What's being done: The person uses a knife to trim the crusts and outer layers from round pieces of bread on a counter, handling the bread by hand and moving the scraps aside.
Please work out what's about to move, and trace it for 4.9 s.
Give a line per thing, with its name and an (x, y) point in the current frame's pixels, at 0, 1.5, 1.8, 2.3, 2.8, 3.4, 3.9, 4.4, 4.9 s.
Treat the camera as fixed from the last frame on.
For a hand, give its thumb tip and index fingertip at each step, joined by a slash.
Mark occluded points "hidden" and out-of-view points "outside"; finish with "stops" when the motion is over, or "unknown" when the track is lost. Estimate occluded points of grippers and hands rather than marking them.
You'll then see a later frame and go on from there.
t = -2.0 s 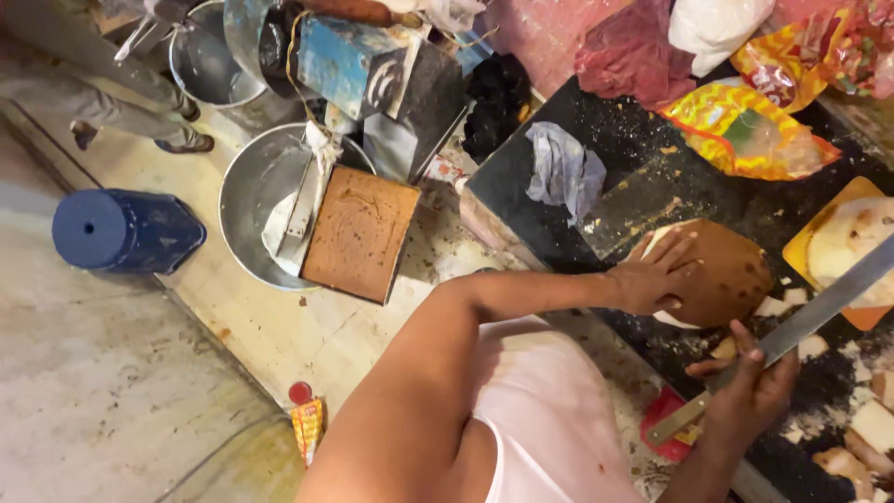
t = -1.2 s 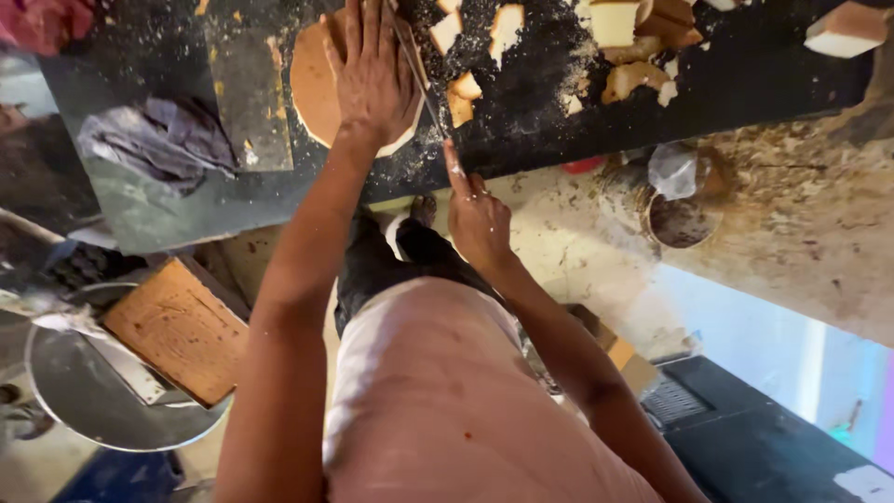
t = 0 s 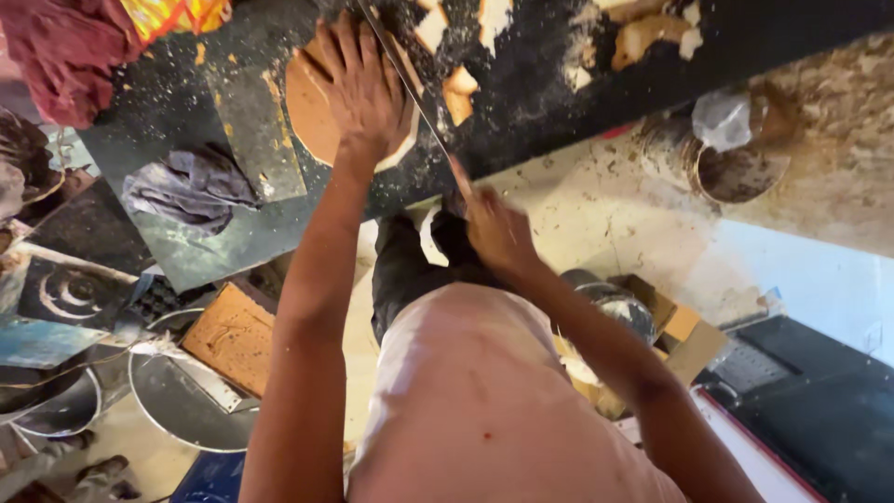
long serrated knife: (422, 109) (427, 113) (427, 108) (441, 123) (439, 122) (428, 103) (396, 52) (418, 85) (510, 72)
round brown-crusted bread: (351, 102) (348, 102) (353, 102) (366, 101) (361, 96) (351, 110) (362, 118) (377, 113) (444, 95)
small white bread scrap: hidden hidden hidden hidden (484, 80) (535, 54) stops
left hand: (389, 64)/(360, 23) (385, 92)/(362, 39) (398, 73)/(375, 39) (406, 68)/(384, 30) (402, 63)/(384, 34) (322, 112)/(284, 89) (330, 157)/(300, 139) (297, 103)/(324, 78) (383, 146)/(392, 113)
right hand: (472, 207)/(452, 160) (475, 206)/(458, 157) (475, 216)/(460, 165) (478, 218)/(464, 165) (473, 236)/(466, 185) (453, 188)/(449, 170) (415, 96)/(400, 88) (426, 141)/(418, 124) (505, 102)/(496, 93)

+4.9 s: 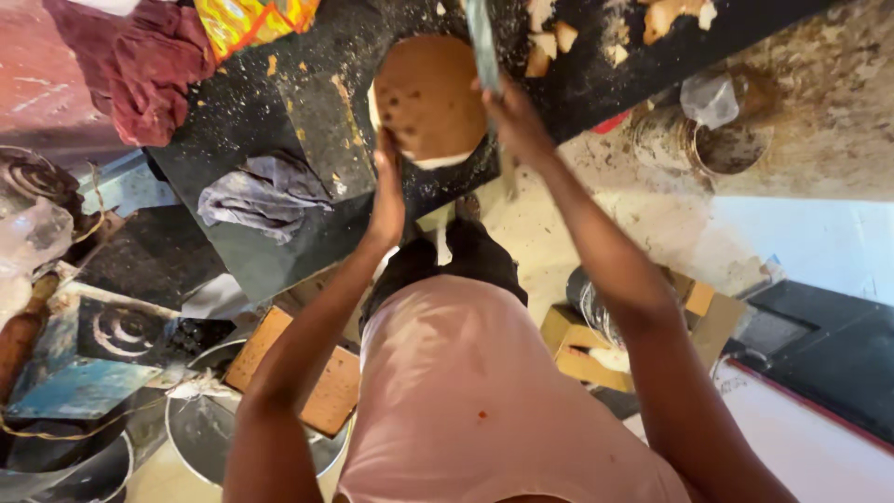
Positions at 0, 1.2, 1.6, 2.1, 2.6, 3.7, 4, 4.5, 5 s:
long serrated knife: (487, 70) (484, 130) (488, 147) (516, 122) (531, 89) (497, 124) (452, 116) (450, 132) (457, 118)
round brown-crusted bread: (429, 101) (432, 104) (432, 102) (427, 97) (446, 114) (419, 116) (393, 114) (385, 111) (377, 124)
pale strip of bread crust: hidden (483, 104) (483, 104) (515, 91) hidden (514, 93) stops
left hand: (376, 154)/(383, 125) (478, 99)/(471, 64) (479, 91)/(471, 57) (462, 72)/(451, 38) (351, 140)/(364, 125) (471, 108)/(454, 57) (440, 109)/(425, 66) (440, 105)/(424, 73) (368, 91)/(345, 68)
right hand: (487, 99)/(478, 93) (482, 224)/(495, 170) (478, 222)/(497, 172) (495, 209)/(513, 172) (515, 118)/(512, 101) (492, 204)/(504, 156) (472, 213)/(468, 167) (462, 221)/(458, 179) (451, 192)/(449, 184)

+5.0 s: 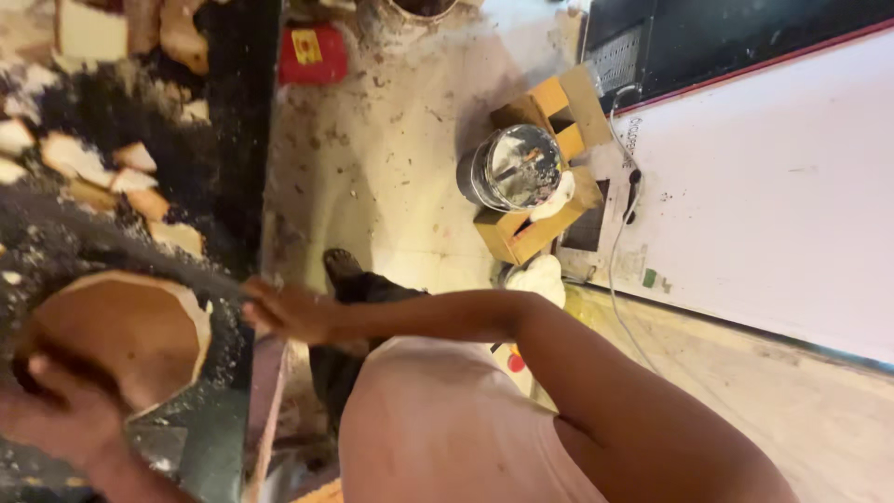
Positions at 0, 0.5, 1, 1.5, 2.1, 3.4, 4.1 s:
long serrated knife: (175, 261) outside (46, 250) (139, 95) (145, 111) (119, 286) (118, 319)
round brown-crusted bread: (116, 347) (72, 371) (72, 371) (72, 371) (72, 371) (72, 371) (101, 369)
left hand: (51, 360)/(10, 362) (114, 408)/(39, 451) (110, 341)/(9, 370) (210, 201)/(130, 190) (259, 255)/(195, 259) (114, 351)/(49, 374) (69, 336)/(21, 348)
right hand: (247, 316)/(244, 305) (156, 285)/(141, 266) (225, 261)/(213, 255) (244, 112)/(215, 100) (280, 102)/(278, 112) (205, 289)/(148, 285) (242, 284)/(179, 306)

